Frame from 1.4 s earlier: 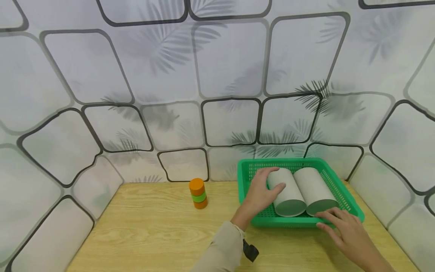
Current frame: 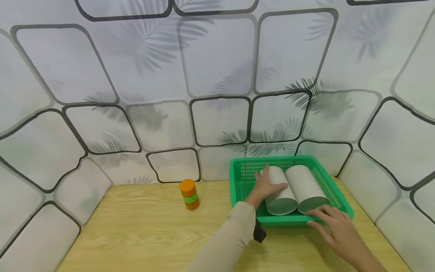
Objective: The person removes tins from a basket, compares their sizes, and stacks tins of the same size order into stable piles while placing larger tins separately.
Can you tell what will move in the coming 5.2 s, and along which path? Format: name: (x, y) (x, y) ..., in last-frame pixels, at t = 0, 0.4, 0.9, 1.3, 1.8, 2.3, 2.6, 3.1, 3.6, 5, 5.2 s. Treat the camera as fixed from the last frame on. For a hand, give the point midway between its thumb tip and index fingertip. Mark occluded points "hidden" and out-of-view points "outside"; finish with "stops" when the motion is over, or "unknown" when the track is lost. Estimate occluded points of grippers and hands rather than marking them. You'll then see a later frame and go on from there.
white cylindrical tin: (278, 191) (278, 191) (279, 192) (278, 192) (275, 182) (271, 175) (270, 172) (261, 169) (249, 170) (168, 178) (155, 179)
left hand: (276, 173) (274, 173) (274, 174) (274, 174) (270, 165) (264, 159) (263, 156) (253, 154) (239, 157) (154, 169) (142, 172)

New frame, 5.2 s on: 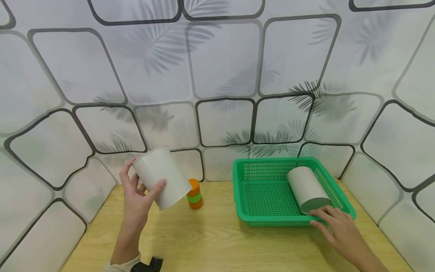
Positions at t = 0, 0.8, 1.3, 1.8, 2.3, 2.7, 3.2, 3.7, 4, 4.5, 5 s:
white cylindrical tin: (162, 178) (141, 181) (147, 187) (153, 190) (157, 194) (157, 194) (160, 190) stops
left hand: (150, 171) (130, 176) (140, 179) (149, 183) (153, 186) (155, 188) (159, 190) (158, 189) (157, 188) (156, 183) (200, 183)

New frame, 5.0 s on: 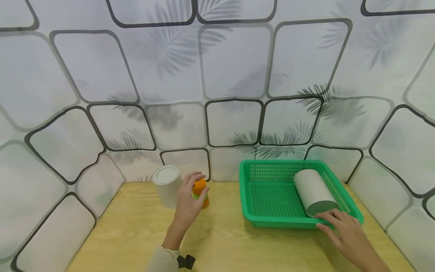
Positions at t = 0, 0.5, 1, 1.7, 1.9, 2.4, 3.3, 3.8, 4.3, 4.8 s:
left hand: (207, 182) (248, 179) (274, 174) (302, 173) (305, 175) (308, 177) (309, 175) (311, 178) (310, 180) (306, 176)

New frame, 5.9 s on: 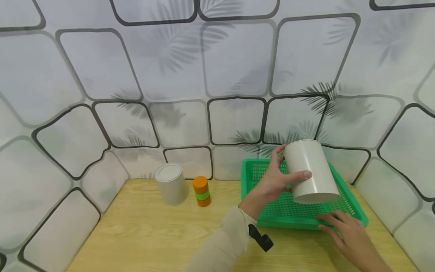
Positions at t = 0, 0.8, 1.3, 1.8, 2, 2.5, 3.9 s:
white cylindrical tin: (311, 172) (276, 193) (250, 200) (222, 207) (212, 210) (190, 214) (162, 212)
left hand: (294, 157) (261, 178) (237, 187) (210, 197) (201, 200) (179, 207) (154, 213)

